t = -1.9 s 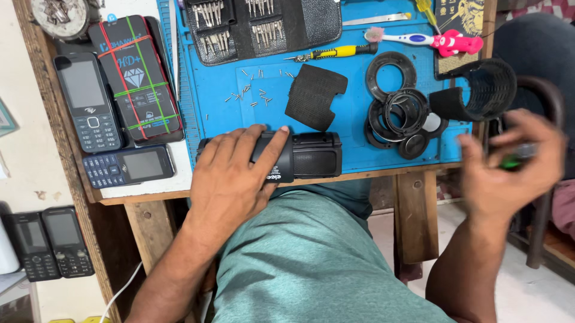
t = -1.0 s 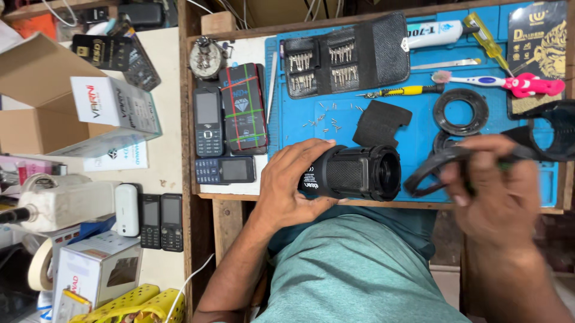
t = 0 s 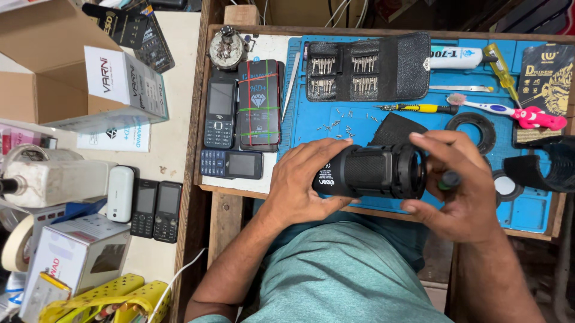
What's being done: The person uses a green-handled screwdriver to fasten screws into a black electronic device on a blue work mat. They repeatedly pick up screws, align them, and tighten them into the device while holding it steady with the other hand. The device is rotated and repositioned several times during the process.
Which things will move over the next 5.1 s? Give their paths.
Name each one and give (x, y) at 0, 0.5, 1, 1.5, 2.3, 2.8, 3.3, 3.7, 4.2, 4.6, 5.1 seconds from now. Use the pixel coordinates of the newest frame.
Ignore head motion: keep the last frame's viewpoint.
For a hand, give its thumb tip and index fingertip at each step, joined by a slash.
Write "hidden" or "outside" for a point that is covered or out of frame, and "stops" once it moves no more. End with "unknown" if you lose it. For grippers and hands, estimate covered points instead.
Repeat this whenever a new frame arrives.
black cylindrical device: (349, 170) (347, 169) (345, 167) (343, 165) (342, 161) (344, 161) (319, 171) (320, 172) (325, 171) (339, 174) (332, 175)
green-handled screwdriver: (447, 182) (446, 174) (441, 169) (441, 164) (428, 165) (428, 166) (419, 175) (419, 181) (430, 199) (456, 210) (451, 208)
black plastic ring with screw holes: (413, 171) (411, 171) (407, 168) (410, 157) (419, 152) (420, 156) (408, 173) (406, 178) (409, 179) (409, 187) (410, 185)
left hand: (353, 201)/(348, 141) (352, 202)/(348, 143) (350, 198)/(348, 139) (350, 201)/(346, 135) (343, 195)/(338, 131) (343, 197)/(339, 133) (368, 198)/(367, 152) (372, 203)/(368, 151) (371, 198)/(367, 152) (376, 201)/(376, 152) (383, 203)/(384, 156)
right hand: (401, 207)/(417, 136) (393, 207)/(416, 137) (395, 207)/(412, 136) (402, 203)/(420, 123) (404, 187)/(419, 130) (398, 193)/(418, 137) (384, 207)/(404, 147) (386, 211)/(404, 153) (394, 214)/(410, 158) (390, 228)/(411, 160) (396, 226)/(405, 165)

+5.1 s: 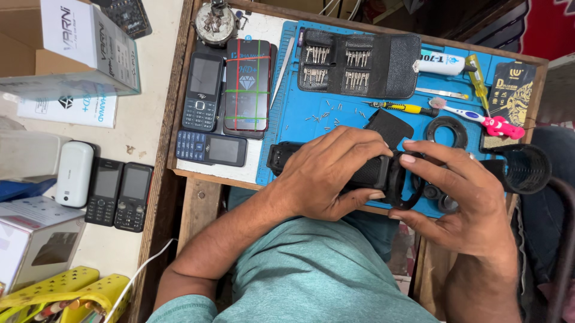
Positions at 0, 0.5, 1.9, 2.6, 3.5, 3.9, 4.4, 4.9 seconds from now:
black cylindrical device: (332, 167) (327, 164) (335, 165) (341, 166) (331, 143) (342, 139) (333, 136) (333, 128)
green-handled screwdriver: (447, 203) (431, 189) (436, 182) (430, 178) (398, 183) (406, 171) (375, 194) (376, 188)
black plastic ring with screw holes: (405, 180) (403, 178) (401, 173) (392, 169) (361, 130) (373, 123) (351, 127) (346, 121)
left hand: (383, 196)/(386, 149) (381, 197)/(384, 149) (379, 200)/(388, 146) (355, 200)/(385, 143) (354, 177)/(342, 104) (367, 169)/(361, 98) (351, 165)/(344, 98) (351, 161)/(336, 95)
right hand: (391, 221)/(405, 160) (392, 218)/(408, 156) (386, 217)/(409, 145) (374, 207)/(402, 130) (363, 155)/(383, 138) (372, 143)/(392, 128) (358, 156)/(370, 147) (358, 157)/(365, 139)

